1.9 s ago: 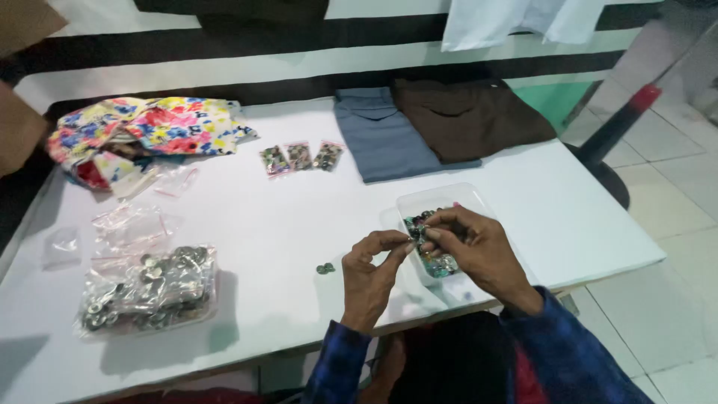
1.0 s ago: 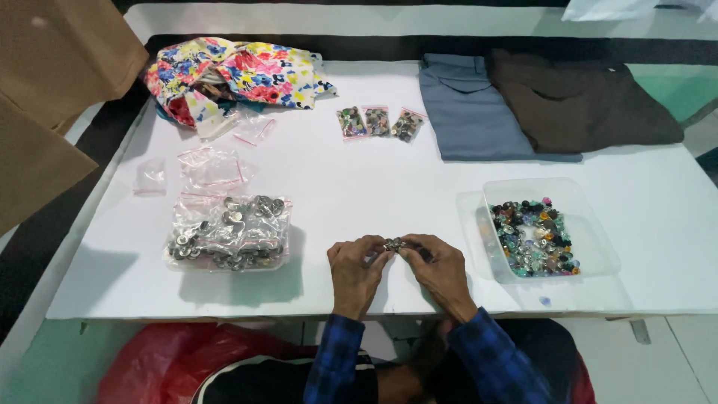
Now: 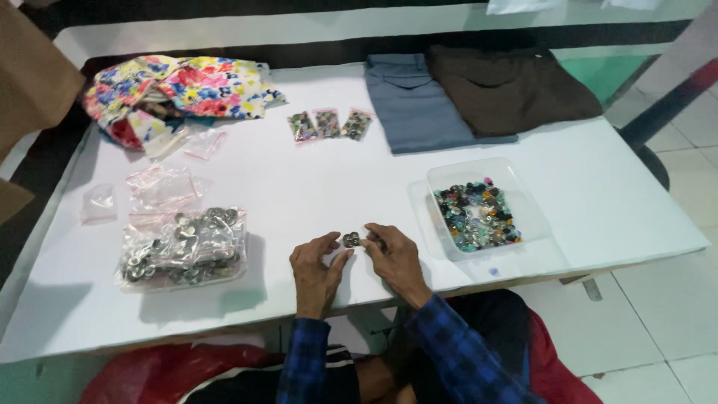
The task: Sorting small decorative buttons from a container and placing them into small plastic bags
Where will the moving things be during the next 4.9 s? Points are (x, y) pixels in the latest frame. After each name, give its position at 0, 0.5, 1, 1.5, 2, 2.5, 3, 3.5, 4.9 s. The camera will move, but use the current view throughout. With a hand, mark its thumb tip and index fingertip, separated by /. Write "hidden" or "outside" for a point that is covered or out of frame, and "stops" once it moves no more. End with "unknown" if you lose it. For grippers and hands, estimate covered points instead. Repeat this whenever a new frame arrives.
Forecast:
left hand: (351, 253)/(339, 235) (433, 234)/(431, 225) (459, 213)/(468, 204) (460, 212)/(468, 201) (471, 215)/(474, 202) (469, 210)/(476, 207) (471, 211)/(476, 209) (473, 209)/(473, 206) (335, 263)/(337, 258)
right hand: (365, 241)/(367, 226) (481, 215)/(473, 212) (484, 209)/(481, 205) (481, 209)/(482, 211) (489, 209)/(481, 203) (497, 221)/(488, 218) (492, 207)/(483, 200) (494, 198)/(486, 192) (356, 259)/(356, 243)

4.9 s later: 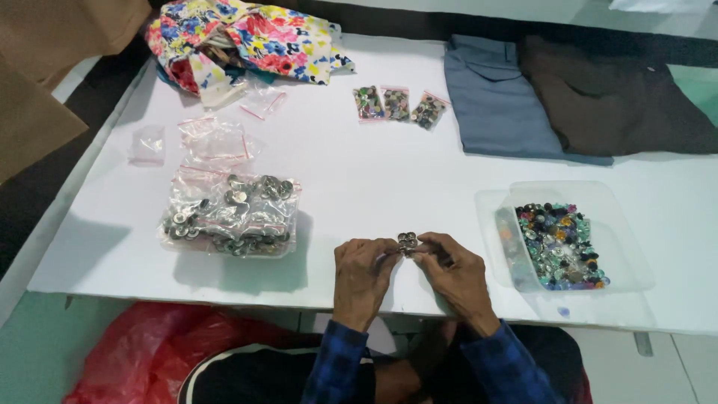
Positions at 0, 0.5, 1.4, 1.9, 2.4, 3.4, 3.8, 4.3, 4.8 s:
left hand: (397, 256)/(399, 250) (402, 260)/(400, 246) (406, 265)/(404, 248) (405, 266)/(407, 249) (406, 269)/(406, 247) (395, 264)/(400, 244) (394, 258)/(399, 241) (395, 261)/(397, 244) (402, 271)/(395, 240)
right hand: (417, 256)/(420, 238) (415, 259)/(422, 229) (421, 269)/(422, 241) (420, 268)/(421, 244) (420, 271)/(419, 247) (415, 265)/(415, 240) (412, 259)/(411, 238) (410, 261)/(411, 235) (415, 265)/(424, 235)

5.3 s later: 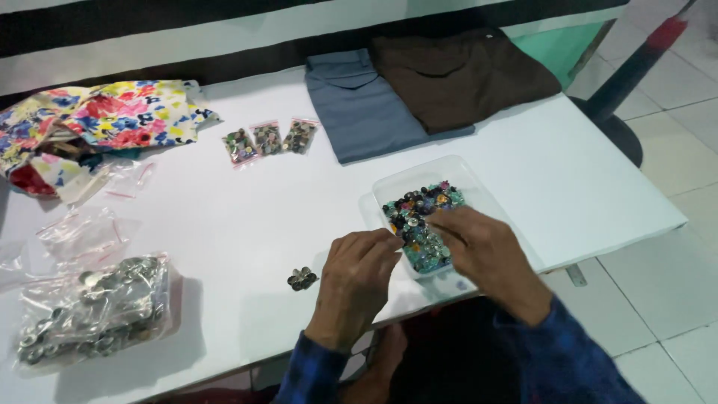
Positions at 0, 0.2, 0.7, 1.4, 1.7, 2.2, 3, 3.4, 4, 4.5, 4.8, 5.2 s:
left hand: (399, 251)/(401, 244) (411, 223)/(419, 221) (425, 219)/(423, 202) (424, 212)/(425, 209) (420, 205)/(422, 198) (420, 206)/(422, 202) (404, 257)/(402, 255) (291, 304)/(291, 303) (298, 298)/(290, 281) (295, 303)/(289, 285) (297, 306)/(283, 281) (298, 307)/(282, 283)
right hand: (434, 225)/(425, 218) (461, 226)/(450, 217) (445, 203)/(435, 198) (448, 212)/(432, 205) (442, 213)/(424, 203) (441, 202)/(429, 202) (428, 239)/(421, 230) (328, 288)/(321, 282) (319, 288)/(314, 268) stops

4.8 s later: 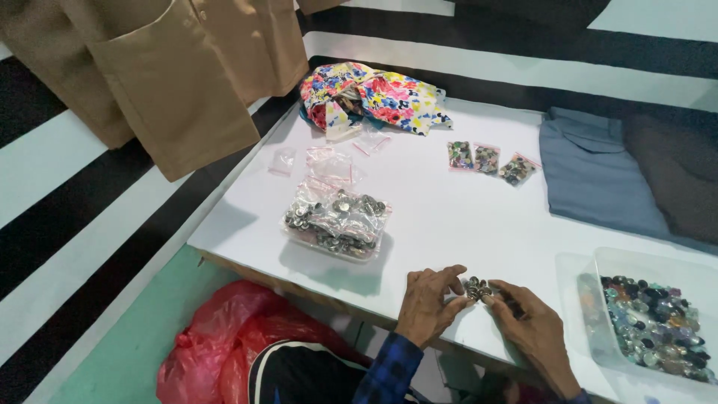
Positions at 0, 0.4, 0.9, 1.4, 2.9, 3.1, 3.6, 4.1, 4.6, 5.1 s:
small clear zip bag with red seal: hidden hidden hidden hidden (352, 175) (356, 169) (356, 162) (356, 148) (432, 187) (540, 310)
left hand: (466, 302)/(466, 275) (466, 303)/(463, 276) (465, 305)/(462, 276) (432, 285)/(427, 283) (332, 164)/(337, 159) (339, 165)/(345, 153) (347, 162)/(351, 152) (344, 139)/(350, 140) (418, 183)/(419, 176) (545, 321)/(533, 309)
right hand: (489, 299)/(491, 284) (488, 299)/(492, 283) (487, 302)/(493, 281) (499, 263)/(497, 248) (370, 179)/(362, 171) (368, 164)/(365, 162) (365, 159)/(364, 160) (361, 145)/(365, 139) (451, 185)/(446, 175) (540, 295)/(540, 306)

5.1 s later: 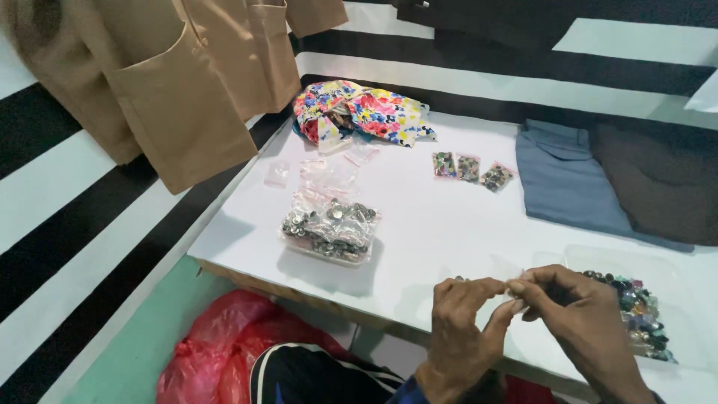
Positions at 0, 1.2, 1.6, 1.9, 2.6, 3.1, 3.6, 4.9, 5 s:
small clear zip bag with red seal: (514, 294) (469, 325) (463, 328) (458, 327) (454, 332) (431, 289) (440, 282) (446, 271) (436, 270)
left hand: (516, 301)/(506, 292) (447, 336)/(460, 319) (454, 345)/(460, 335) (453, 348)/(448, 342) (448, 332)/(443, 327) (426, 293)/(425, 288) (433, 283)/(433, 282) (441, 271)/(441, 270) (432, 267)/(431, 265)
right hand: (513, 281)/(513, 291) (500, 354)/(482, 326) (501, 359)/(476, 335) (491, 359)/(469, 334) (488, 345)/(476, 336) (477, 296)/(467, 272) (478, 291)/(478, 277) (467, 260)/(460, 250) (480, 265)/(472, 256)

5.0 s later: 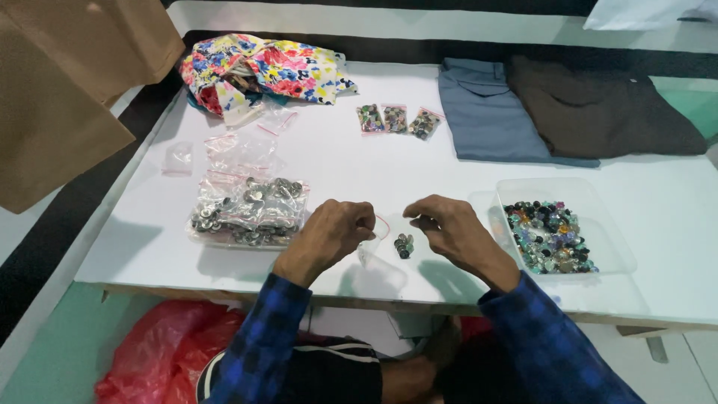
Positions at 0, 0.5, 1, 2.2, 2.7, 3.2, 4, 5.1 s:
cluster of dark metallic buttons: (404, 246) (404, 246) (404, 246) (404, 246) (404, 246) (407, 241) (375, 257) (388, 259)
small clear zip bag with red seal: (372, 237) (374, 237) (382, 239) (373, 240) (374, 240) (371, 241) (378, 241) (390, 244)
left hand: (367, 235)/(366, 234) (367, 234)/(366, 233) (378, 238)/(377, 236) (367, 236)/(367, 235) (367, 237)/(365, 238) (366, 237)/(366, 236) (378, 236)/(373, 234) (394, 233)/(384, 237)
right hand: (415, 223)/(406, 215) (429, 244)/(412, 236) (402, 224)/(392, 219) (422, 233)/(419, 224) (395, 221)/(388, 206) (405, 245)/(398, 235) (378, 253)/(392, 194) (401, 239)/(391, 212)

